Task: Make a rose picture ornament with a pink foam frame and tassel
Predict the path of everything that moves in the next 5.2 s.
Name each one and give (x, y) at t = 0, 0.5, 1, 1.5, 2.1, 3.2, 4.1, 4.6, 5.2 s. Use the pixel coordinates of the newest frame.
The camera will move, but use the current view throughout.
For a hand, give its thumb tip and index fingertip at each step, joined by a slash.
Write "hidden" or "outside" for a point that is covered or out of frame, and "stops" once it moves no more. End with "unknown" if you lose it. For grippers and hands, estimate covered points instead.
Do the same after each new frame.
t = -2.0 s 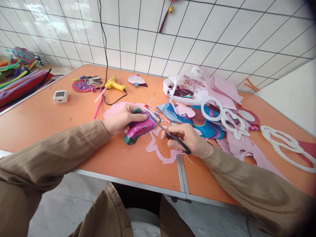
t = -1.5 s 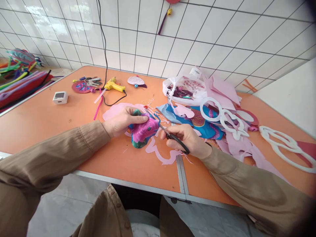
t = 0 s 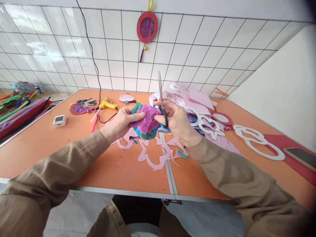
rose picture fabric cutout: (147, 121) (149, 108) (153, 105) (148, 113) (152, 105) (146, 112) (145, 110) (142, 108) (142, 109)
black-handled scissors: (162, 103) (168, 86) (172, 90) (170, 91) (176, 88) (167, 92) (167, 93) (161, 101) (160, 102)
left hand: (148, 114)/(145, 116) (155, 106)/(152, 105) (154, 104)/(151, 106) (155, 108)/(150, 109) (152, 110)/(145, 109) (154, 112)/(151, 108) (150, 102)/(145, 105) (148, 99)/(143, 104) (147, 100)/(142, 105)
right hand: (150, 119)/(152, 106) (154, 101)/(158, 89) (158, 101)/(161, 91) (157, 105)/(160, 94) (159, 99)/(165, 90) (152, 107)/(159, 96) (164, 100)/(160, 102) (161, 110)/(156, 111) (160, 111)/(155, 112)

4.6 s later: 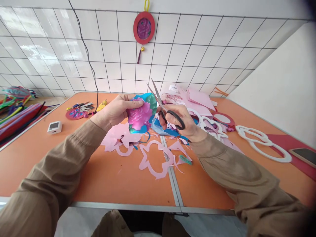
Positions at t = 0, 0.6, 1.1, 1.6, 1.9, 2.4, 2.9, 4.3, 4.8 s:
rose picture fabric cutout: (142, 113) (141, 114) (139, 114) (137, 114) (135, 114) (132, 114) (127, 114) hidden (131, 115)
black-handled scissors: (162, 105) (161, 106) (159, 107) (159, 109) (158, 109) (157, 111) (158, 116) stops
left hand: (148, 103)/(142, 109) (146, 104)/(141, 110) (145, 104)/(139, 111) (144, 104)/(138, 110) (141, 106)/(134, 110) (138, 110)/(136, 108) (132, 109)/(129, 108) unknown
right hand: (162, 115)/(156, 116) (162, 117)/(155, 117) (159, 117)/(155, 118) (156, 117)/(155, 118) (155, 120)/(155, 119) (153, 124)/(156, 121) (154, 129)/(155, 126) stops

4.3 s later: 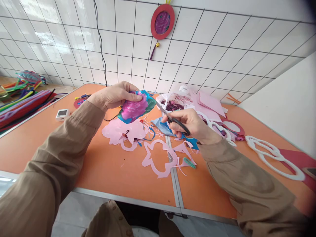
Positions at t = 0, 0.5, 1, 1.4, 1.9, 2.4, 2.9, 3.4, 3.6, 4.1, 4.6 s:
rose picture fabric cutout: hidden (140, 110) (139, 110) (138, 109) (137, 109) (138, 109) (138, 106) (134, 96) (131, 93) (129, 88) (127, 88)
black-handled scissors: (166, 115) (166, 116) (166, 116) (165, 116) (166, 116) (166, 111) (167, 130) (166, 136) stops
right hand: (162, 128)/(164, 124) (163, 128)/(162, 125) (163, 127)/(162, 124) (161, 128)/(162, 124) (162, 128)/(162, 124) (161, 123)/(162, 121) (167, 135)/(171, 132) (170, 134)/(169, 134) (149, 123)/(148, 125) (144, 119)/(141, 120) (140, 119)/(139, 120)

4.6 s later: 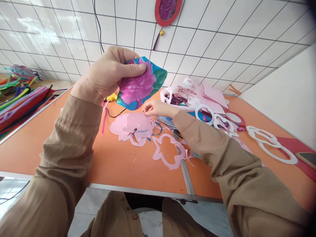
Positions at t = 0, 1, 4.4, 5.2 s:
rose picture fabric cutout: (140, 83) (134, 74) (176, 120) (176, 117)
pink foam backing with red loop and tassel: (140, 124) (168, 96) (145, 142) (143, 143)
left hand: (146, 68)/(130, 75) (148, 56)/(132, 68) (142, 133)/(141, 133) (145, 128)/(148, 130)
right hand: (145, 114)/(145, 115) (174, 83)/(177, 79) (171, 114)/(185, 115) (174, 111)/(185, 114)

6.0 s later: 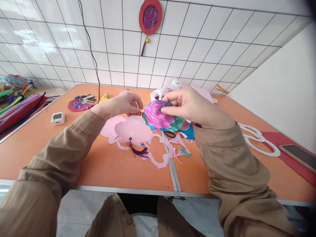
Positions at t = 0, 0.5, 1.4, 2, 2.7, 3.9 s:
rose picture fabric cutout: (161, 116) (144, 114) (143, 113) (147, 106) (148, 105) (149, 96)
pink foam backing with red loop and tassel: (134, 130) (137, 114) (140, 111) (145, 106) (147, 104) (148, 96)
left hand: (138, 112)/(140, 111) (142, 101)/(145, 103) (142, 96)/(146, 94) (148, 102)/(147, 101) (152, 102)/(152, 99) (147, 96)/(138, 98)
right hand: (159, 112)/(161, 113) (146, 107)/(147, 109) (144, 107)/(148, 104) (148, 101)/(152, 89) (151, 97)/(155, 100) (157, 101)/(160, 98)

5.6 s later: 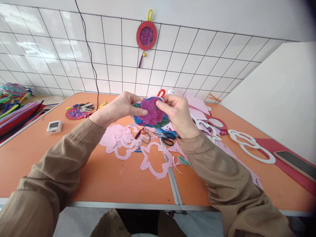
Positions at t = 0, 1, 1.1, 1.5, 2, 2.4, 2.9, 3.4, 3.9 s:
rose picture fabric cutout: (152, 112) (150, 115) (150, 115) (149, 111) (150, 112) (148, 111) (147, 112) (146, 113) (144, 115)
pink foam backing with red loop and tassel: (151, 111) (149, 114) (149, 114) (149, 110) (149, 108) (147, 110) (146, 111) (145, 112) (143, 114)
left hand: (152, 115)/(148, 112) (152, 114)/(148, 116) (152, 114)/(147, 116) (151, 111)/(148, 110) (150, 116)/(144, 113) (147, 109)/(140, 113) (146, 110)/(142, 113) (146, 109)/(146, 112) (146, 112)/(142, 114)
right hand: (151, 102)/(159, 107) (149, 102)/(157, 109) (149, 102)/(157, 109) (150, 107)/(157, 111) (152, 104)/(162, 110) (150, 105)/(159, 113) (149, 108)/(161, 114) (146, 109)/(155, 114) (145, 112)/(163, 117)

